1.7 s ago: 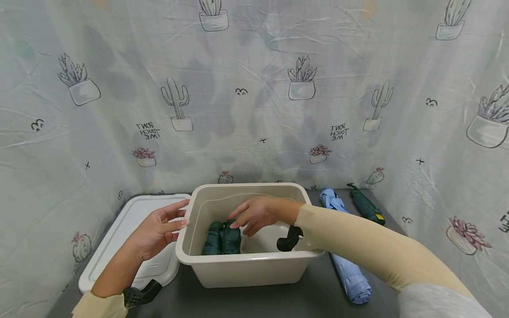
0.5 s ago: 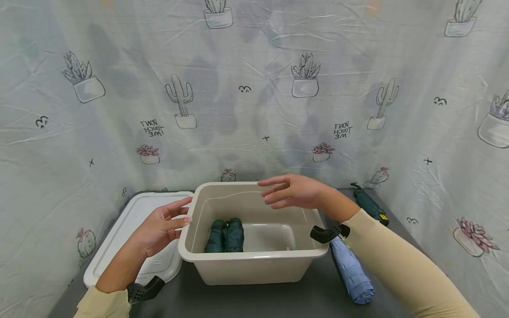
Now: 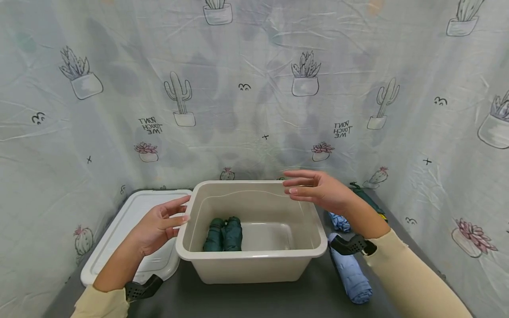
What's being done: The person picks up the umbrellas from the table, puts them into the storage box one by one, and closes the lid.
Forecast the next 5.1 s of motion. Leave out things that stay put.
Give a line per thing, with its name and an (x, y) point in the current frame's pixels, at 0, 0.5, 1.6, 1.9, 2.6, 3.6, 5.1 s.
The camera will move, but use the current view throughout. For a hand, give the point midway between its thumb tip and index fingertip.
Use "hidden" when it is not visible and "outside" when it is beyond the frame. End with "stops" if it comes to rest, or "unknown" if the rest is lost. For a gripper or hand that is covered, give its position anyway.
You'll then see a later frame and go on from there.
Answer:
right hand: (287, 183) (308, 187) (339, 235) (341, 244) (340, 260) (338, 264) (338, 264)

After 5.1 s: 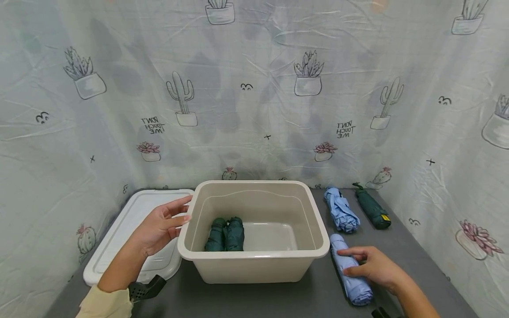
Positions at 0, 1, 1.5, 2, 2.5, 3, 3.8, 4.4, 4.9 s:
neatly rolled light blue umbrella: (351, 270) (351, 270) (349, 259) (353, 243) (350, 226) (335, 218) (313, 210) (293, 205) (276, 207)
right hand: (341, 265) (340, 266) (339, 254) (342, 235) (343, 217) (324, 207) (303, 196) (283, 193) (265, 197)

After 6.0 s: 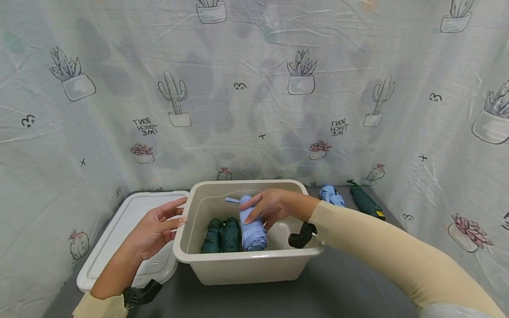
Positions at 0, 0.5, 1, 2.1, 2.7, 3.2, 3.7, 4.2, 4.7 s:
neatly rolled light blue umbrella: (252, 224) (252, 231) (250, 237) stops
right hand: (239, 219) (239, 228) (237, 235) (242, 223) (252, 204) (270, 192) (293, 185) (312, 187) (329, 194)

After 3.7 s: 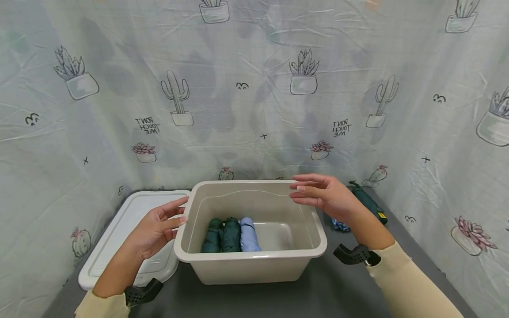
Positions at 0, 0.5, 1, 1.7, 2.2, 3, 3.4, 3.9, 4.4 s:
right hand: (294, 184) (314, 186) (330, 194) (347, 202) (361, 200) (364, 196) (364, 198) (362, 199) (360, 201)

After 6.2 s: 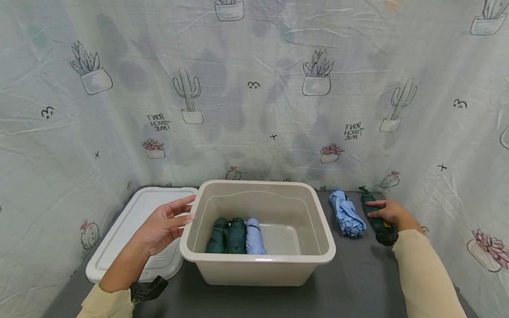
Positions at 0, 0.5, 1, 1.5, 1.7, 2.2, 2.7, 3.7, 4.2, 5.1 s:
dark green umbrella with yellow tag: (375, 214) (375, 214) (374, 213) (374, 214) (374, 213) (373, 213) (377, 214) (378, 209) (375, 207) (361, 202)
right hand: (367, 211) (367, 212) (367, 212) (366, 212) (367, 212) (367, 212) (370, 213) (370, 205) (365, 201) (350, 194)

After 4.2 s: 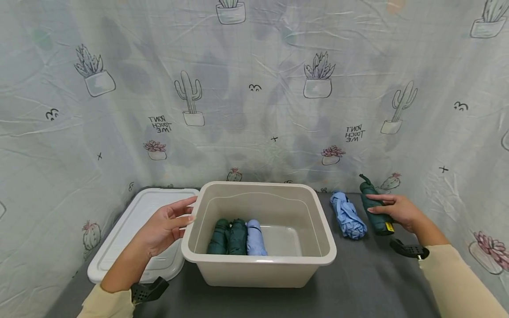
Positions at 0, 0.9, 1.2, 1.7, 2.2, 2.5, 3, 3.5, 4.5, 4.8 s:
dark green umbrella with yellow tag: (376, 209) (362, 204) (356, 202) (350, 198) (331, 196) (319, 202) (295, 211) (283, 219) (270, 229) (267, 232)
right hand: (366, 203) (351, 196) (346, 193) (339, 188) (323, 186) (310, 191) (287, 201) (272, 209) (257, 222) (254, 226)

